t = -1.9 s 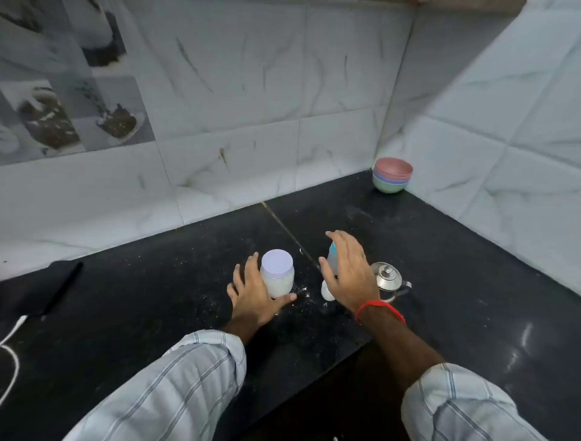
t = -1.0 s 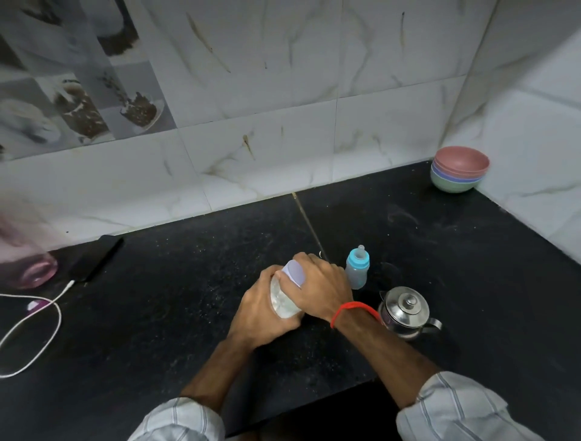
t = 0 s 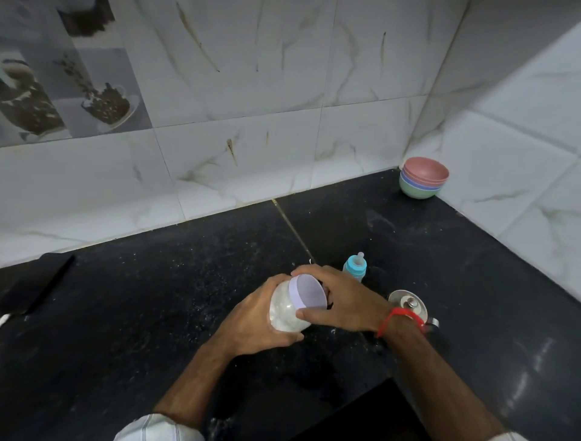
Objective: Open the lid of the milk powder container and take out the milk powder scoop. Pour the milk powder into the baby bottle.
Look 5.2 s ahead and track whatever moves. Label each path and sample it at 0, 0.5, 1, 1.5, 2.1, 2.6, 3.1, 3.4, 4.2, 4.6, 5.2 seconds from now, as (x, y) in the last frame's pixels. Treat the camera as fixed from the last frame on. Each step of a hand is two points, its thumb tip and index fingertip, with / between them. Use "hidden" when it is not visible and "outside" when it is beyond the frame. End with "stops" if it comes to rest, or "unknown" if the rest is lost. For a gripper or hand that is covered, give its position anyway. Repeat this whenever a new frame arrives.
clear milk powder jar: (289, 307) (245, 308) (273, 319) (294, 326) (289, 317) (276, 311) (277, 310) (281, 312) (274, 298) (279, 300) (279, 300)
round lavender jar lid: (309, 293) (296, 341) (297, 359) stops
small pale green scoop: hidden (258, 298) (284, 312) (313, 317) (323, 302) (354, 295) (347, 313) (329, 293) (285, 292) stops
translucent baby bottle: (352, 276) (352, 276) (352, 276) (352, 276) (352, 276) (352, 276) (352, 276) (352, 276) (348, 281) (348, 267) (333, 348)
blue bottle cap with nipple: (356, 265) (356, 265) (356, 265) (356, 265) (356, 265) (356, 265) (356, 265) (356, 265) (357, 262) (362, 251) (375, 313)
left hand: (302, 340)/(297, 278) (261, 338)/(240, 285) (287, 349)/(268, 291) (303, 358)/(293, 293) (304, 346)/(282, 288) (294, 340)/(271, 287) (295, 342)/(277, 287) (301, 342)/(282, 288) (299, 323)/(252, 274) (304, 319)/(268, 271) (362, 361)/(355, 323)
right hand: (298, 312)/(293, 273) (290, 358)/(295, 331) (303, 318)/(304, 310) (309, 325)/(313, 316) (340, 308)/(340, 313) (361, 309)/(363, 314) (355, 322)/(357, 326) (343, 303)/(344, 305) (348, 269)/(368, 241) (352, 258)/(361, 245) (331, 315)/(338, 308)

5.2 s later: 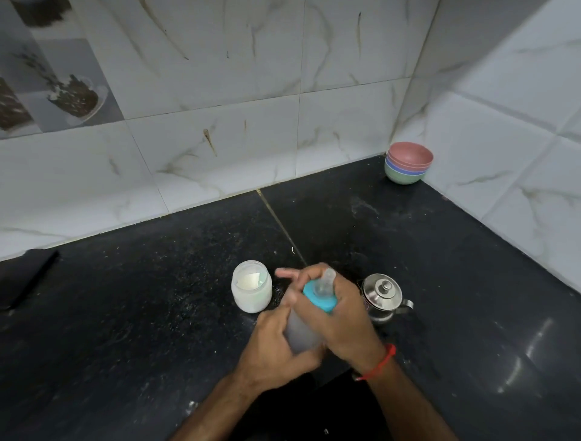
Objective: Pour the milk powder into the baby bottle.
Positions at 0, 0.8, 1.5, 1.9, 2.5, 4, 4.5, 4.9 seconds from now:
translucent baby bottle: (302, 331) (268, 337) (254, 346) (259, 341) (286, 317) (301, 298) (304, 304) (297, 300)
blue bottle cap with nipple: (321, 292) (329, 312) (299, 336) stops
small white cup: (317, 299) (317, 299) (317, 299) (318, 295) (305, 274) (306, 263) (310, 265) (338, 259)
left hand: (324, 342)/(319, 305) (291, 356)/(281, 328) (276, 361)/(263, 335) (280, 354)/(266, 329) (303, 329)/(287, 297) (319, 309)/(303, 287) (323, 315)/(305, 292) (314, 313)/(298, 295)
right hand: (288, 296)/(296, 290) (307, 322)/(318, 304) (308, 310)/(325, 297) (310, 305)/(323, 286) (295, 297)/(287, 262) (319, 281)/(306, 247) (319, 286)/(308, 253) (342, 267)/(343, 244)

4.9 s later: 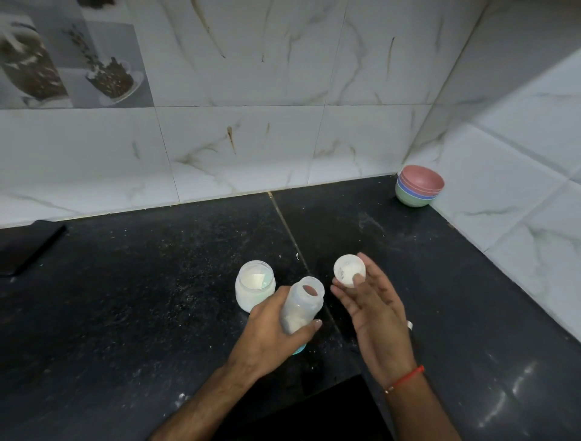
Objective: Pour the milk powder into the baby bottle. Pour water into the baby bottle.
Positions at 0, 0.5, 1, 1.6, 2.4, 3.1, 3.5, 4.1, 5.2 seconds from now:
translucent baby bottle: (301, 306) (263, 314) (281, 313) (325, 327) (334, 330) (330, 327) (327, 329) (324, 333) (321, 333)
small white cup: (350, 271) (304, 291) stops
small steel kettle: (379, 311) (379, 311) (395, 309) (396, 316) (430, 298) (411, 291) (405, 291) (402, 288) (399, 281)
left hand: (319, 321)/(305, 301) (282, 327)/(270, 302) (305, 322)/(286, 291) (338, 344)/(330, 309) (350, 343)/(338, 308) (345, 341)/(335, 308) (342, 345)/(333, 310) (339, 349)/(329, 313) (336, 348)/(326, 312)
right hand: (353, 279)/(355, 257) (297, 301)/(310, 287) (381, 307)/(389, 295) (398, 314)/(398, 329) (401, 279)/(410, 279) (381, 276)/(391, 270) (378, 277)/(389, 271) (379, 275)/(389, 271) (383, 273)/(387, 263)

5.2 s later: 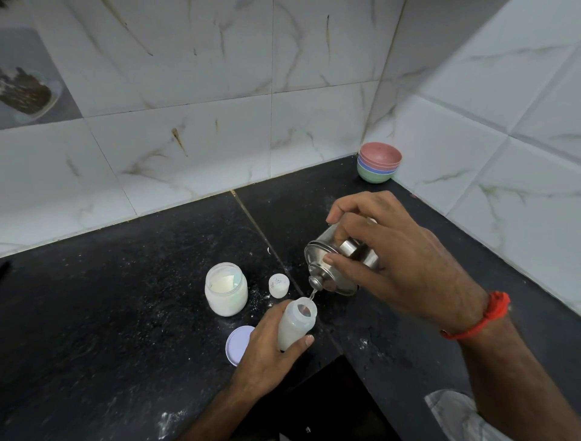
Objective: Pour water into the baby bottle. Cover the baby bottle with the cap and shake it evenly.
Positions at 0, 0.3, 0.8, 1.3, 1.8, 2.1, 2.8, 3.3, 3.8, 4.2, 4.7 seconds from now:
translucent baby bottle: (296, 324) (297, 323) (298, 323) (298, 322) (299, 320) (299, 318) (270, 322) (236, 331) (230, 337) (250, 341) (267, 340)
blue bottle cap with nipple: hidden hidden hidden hidden hidden hidden hidden (275, 335) (278, 328) (264, 315) (283, 314)
small steel kettle: (336, 263) (337, 262) (337, 261) (335, 260) (333, 259) (333, 262) (347, 287) stops
left hand: (311, 336)/(298, 302) (311, 335)/(299, 302) (312, 335)/(300, 303) (312, 332)/(300, 301) (313, 331)/(300, 300) (312, 329)/(301, 297) (287, 331)/(274, 302) (257, 338)/(236, 309) (250, 343)/(231, 314) (272, 347)/(255, 313) (287, 351)/(277, 311)
right hand: (330, 256)/(336, 245) (330, 259)/(336, 248) (329, 261)/(335, 251) (329, 260)/(334, 252) (327, 262)/(333, 253) (329, 261)/(333, 253) (367, 277)/(373, 286) (376, 277)/(380, 270) (268, 333)/(275, 326) (266, 327)/(268, 298) (282, 322)/(283, 304)

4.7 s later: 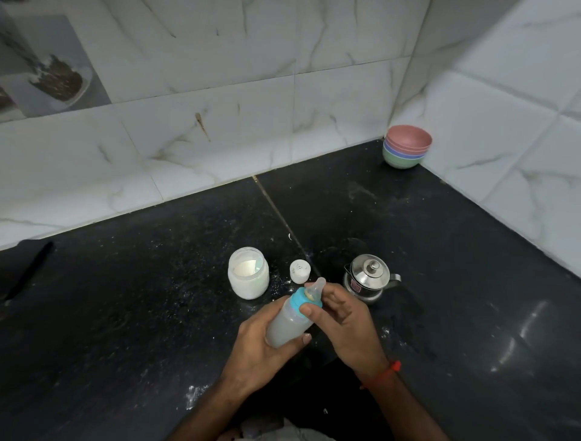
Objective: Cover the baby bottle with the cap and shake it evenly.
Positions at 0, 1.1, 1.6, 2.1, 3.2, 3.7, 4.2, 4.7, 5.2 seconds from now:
translucent baby bottle: (289, 324) (303, 325) (302, 325) (302, 324) (302, 334) (301, 330) (301, 328) (302, 328) (325, 323)
blue bottle cap with nipple: (306, 299) (327, 302) (327, 303) (328, 300) (325, 310) (321, 305) (321, 304) (323, 303) (354, 298)
left hand: (309, 335)/(298, 296) (330, 337)/(318, 297) (325, 338)/(316, 299) (325, 336)/(320, 296) (324, 345)/(318, 304) (324, 342)/(318, 303) (324, 337)/(316, 299) (325, 338)/(319, 298) (344, 343)/(334, 292)
right hand: (304, 307)/(305, 290) (315, 315)/(332, 273) (318, 314)/(324, 287) (315, 320)/(329, 276) (327, 318)/(325, 288) (322, 318)/(325, 281) (331, 311)/(337, 283) (323, 320)/(334, 277) (319, 281)/(330, 262)

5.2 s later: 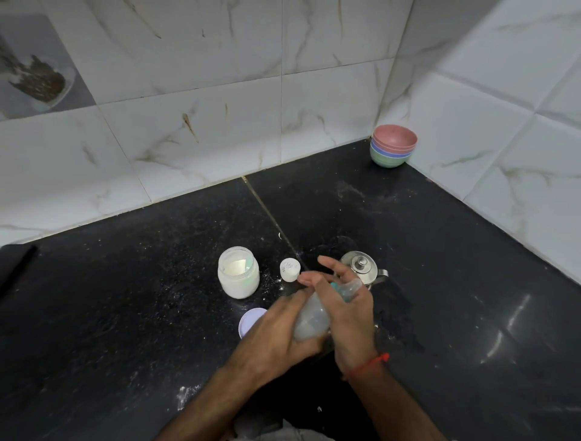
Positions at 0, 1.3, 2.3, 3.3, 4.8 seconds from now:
translucent baby bottle: (313, 317) (350, 249) (333, 273) (344, 278) (347, 271)
blue bottle cap with nipple: (340, 292) (392, 240) (368, 237) (376, 243) (382, 238)
left hand: (332, 337)/(322, 287) (309, 294)/(273, 227) (276, 277)/(276, 242) (284, 267)/(286, 240) (274, 271)/(275, 246)
right hand: (307, 277)/(317, 258) (379, 234)/(400, 216) (355, 244)/(379, 207) (358, 250)/(383, 209) (367, 241)/(384, 211)

